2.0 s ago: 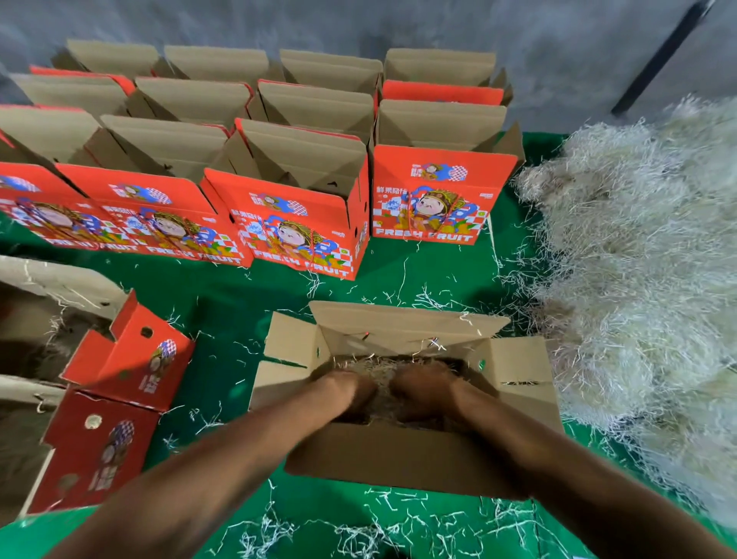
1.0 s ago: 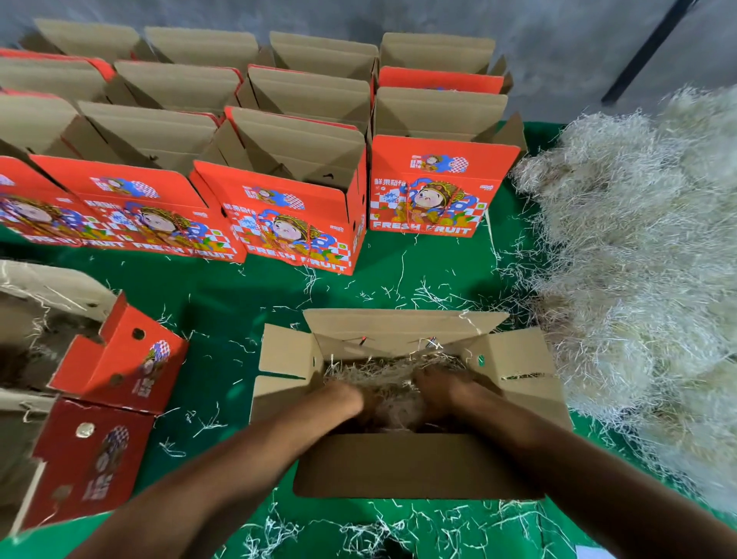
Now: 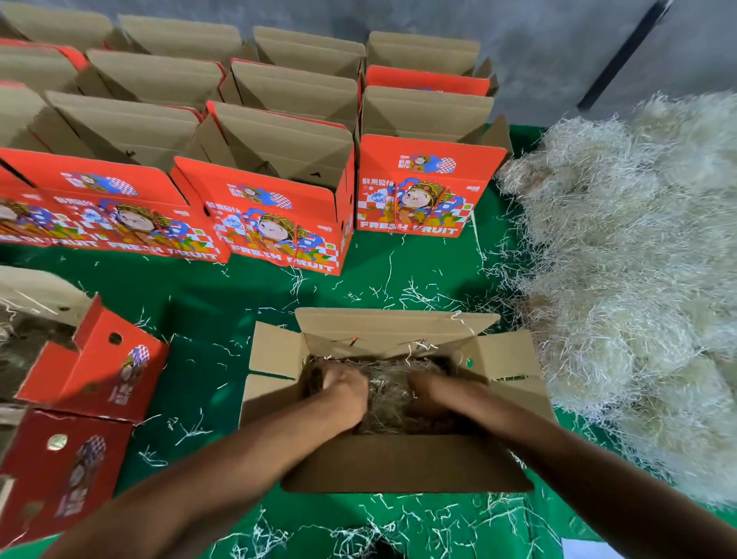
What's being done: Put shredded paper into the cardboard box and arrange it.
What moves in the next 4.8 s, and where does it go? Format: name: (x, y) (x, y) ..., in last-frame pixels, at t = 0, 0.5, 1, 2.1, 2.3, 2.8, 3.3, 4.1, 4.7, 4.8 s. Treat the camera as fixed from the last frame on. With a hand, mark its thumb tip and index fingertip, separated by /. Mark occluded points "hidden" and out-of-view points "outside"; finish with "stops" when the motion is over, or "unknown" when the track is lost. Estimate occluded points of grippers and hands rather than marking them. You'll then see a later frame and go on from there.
red cardboard fruit box: (398, 398) (398, 398) (398, 398) (398, 398) (398, 398) (398, 398) (398, 398) (404, 424) (281, 333) (259, 317)
bunch of shredded paper: (389, 398) (395, 400) (394, 393) (386, 398) (379, 401) (386, 404) (419, 409) (438, 426) (292, 346) (267, 329)
left hand: (346, 395)/(342, 382) (361, 410)/(369, 395) (351, 387)/(362, 382) (339, 394)/(341, 382) (333, 420)/(332, 403) (358, 412)/(362, 404) (433, 378)/(435, 336) (408, 463)/(429, 441) (262, 349)/(273, 346) (234, 332)/(247, 330)
right hand: (408, 408)/(412, 394) (436, 415)/(416, 371) (416, 395)/(417, 384) (425, 375)/(417, 371) (419, 425)/(423, 423) (378, 382)/(385, 384) (451, 348)/(447, 351) (518, 381)/(517, 373) (364, 340)/(358, 357) (336, 323)/(331, 343)

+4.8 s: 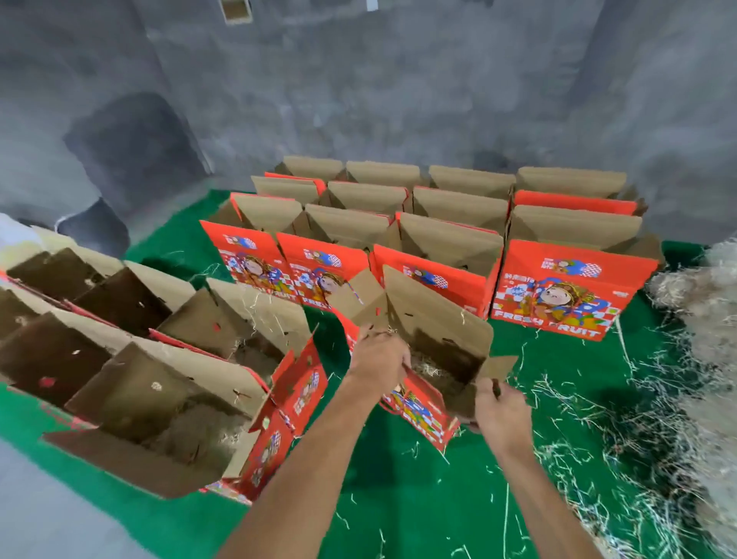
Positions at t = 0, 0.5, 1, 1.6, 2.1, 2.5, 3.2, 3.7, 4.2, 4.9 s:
red cardboard fruit box: (421, 361) (363, 313) (307, 296) (240, 267) (210, 253) (242, 267) stops
red cardboard fruit box: (441, 263) (441, 263) (441, 263) (441, 263) (441, 263) (434, 273) (463, 335) (524, 419) (525, 411) (510, 410)
bunch of shredded paper: (428, 370) (378, 318) hidden hidden (200, 250) (220, 256) hidden hidden hidden hidden
left hand: (402, 367)/(410, 369) (356, 318)/(360, 319) (306, 299)/(308, 292) (271, 285)/(272, 283) (240, 274)/(239, 273) (347, 245)/(360, 230) (478, 347)/(490, 342) (592, 483)/(551, 491) (573, 481)/(528, 440) (549, 464)/(527, 458)
right hand: (482, 381)/(474, 398) (424, 320)/(429, 345) (367, 292)/(376, 314) (305, 282)/(299, 288) (247, 288)/(248, 278) (360, 259)/(362, 229) (522, 362)/(511, 350) (637, 530)/(630, 516) (578, 437)/(610, 399) (605, 444)/(587, 435)

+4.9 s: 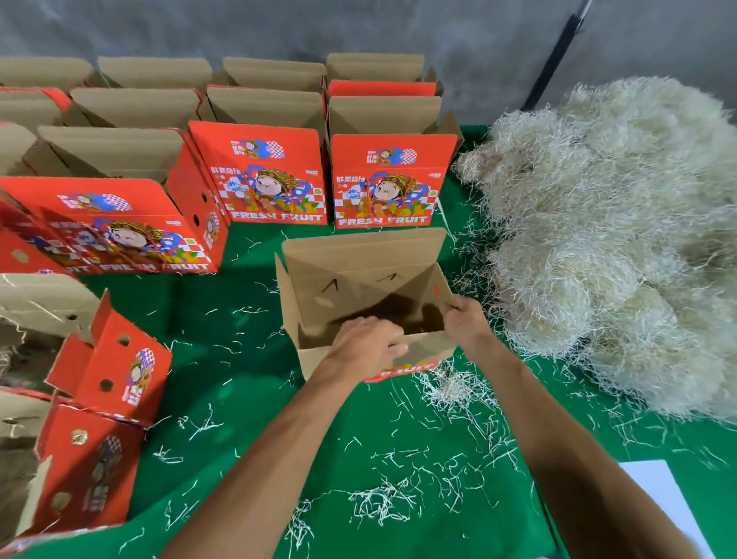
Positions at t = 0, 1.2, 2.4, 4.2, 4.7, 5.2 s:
red cardboard fruit box: (366, 309) (521, 250) stops
bunch of shredded paper: hidden (608, 261) (641, 131) (525, 213) (518, 206) (510, 199)
left hand: (405, 342)/(388, 345) (637, 268)/(613, 217) (582, 137)/(573, 144) unknown
right hand: (444, 308)/(432, 306) (653, 254)/(667, 243) (657, 186)/(661, 176) (638, 230)/(614, 253) unknown

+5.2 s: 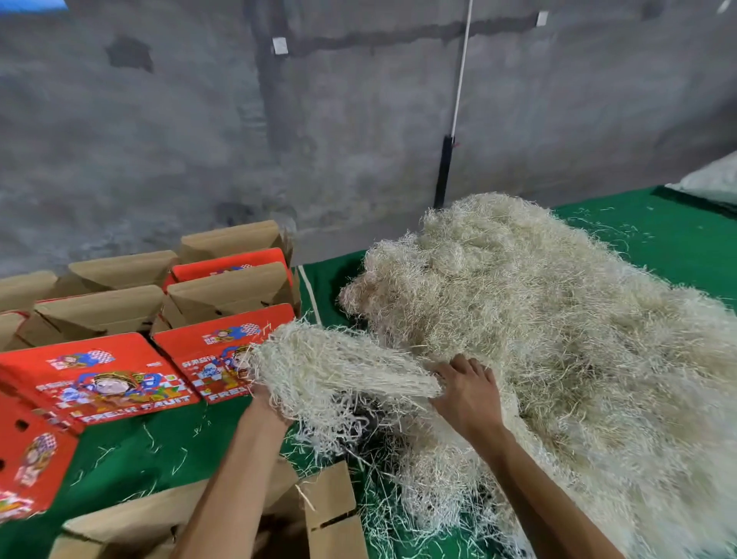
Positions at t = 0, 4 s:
bunch of shredded paper: (328, 375) outside
left hand: (271, 403)/(280, 393) outside
right hand: (421, 392)/(430, 362) (203, 409)/(161, 385)

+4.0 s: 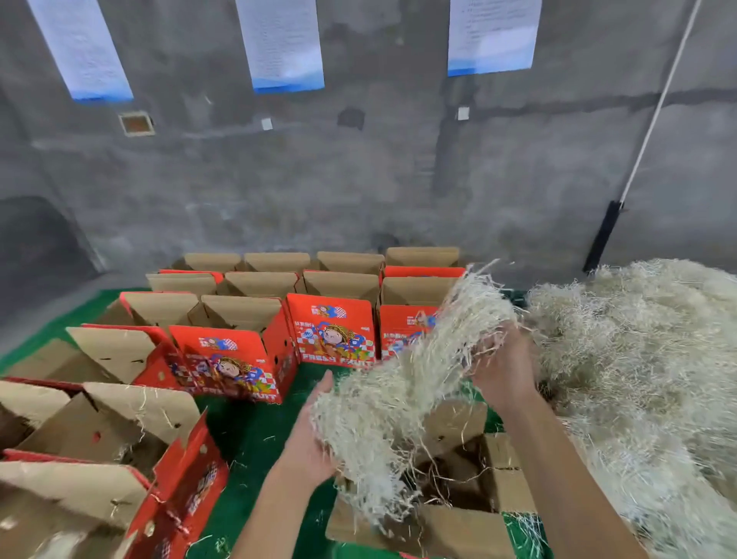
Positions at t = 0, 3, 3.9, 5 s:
bunch of shredded paper: (409, 386) (418, 419) (425, 412) (410, 458)
left hand: (341, 379)/(366, 391) (385, 424)/(390, 434) (343, 378)/(347, 388) (390, 408)/(389, 425)
right hand: (485, 333)/(470, 311) (468, 395)/(467, 424) (508, 380)/(477, 397) (449, 408)/(424, 414)

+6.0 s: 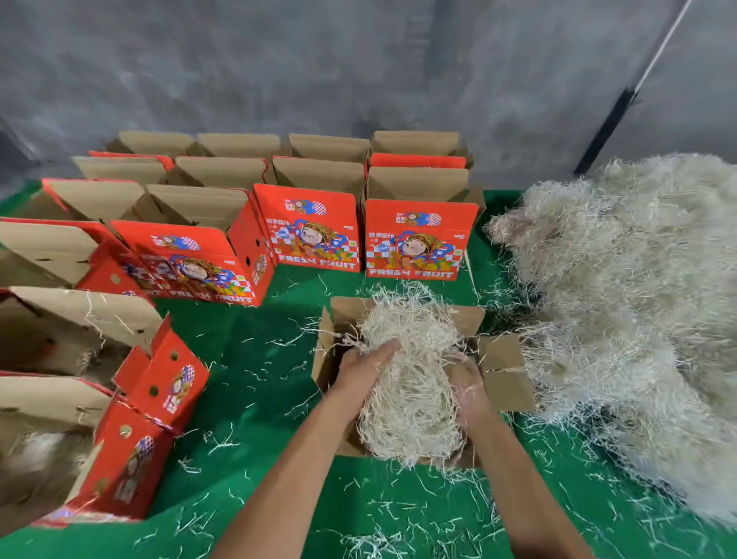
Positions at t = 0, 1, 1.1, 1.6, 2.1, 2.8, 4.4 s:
bunch of shredded paper: (411, 380) (402, 367) (400, 373) (398, 370) (398, 370) (401, 377) (392, 391)
left hand: (401, 333)/(374, 344) (410, 387)/(384, 342) (394, 394)/(383, 351) (381, 349)/(381, 346) (381, 398)/(376, 400) (377, 382)/(375, 374) (353, 397)/(352, 400)
right hand: (443, 361)/(439, 356) (415, 390)/(418, 347) (421, 399)/(415, 347) (431, 358)/(434, 357) (389, 324)/(397, 346) (430, 403)/(430, 398) (416, 408)/(416, 410)

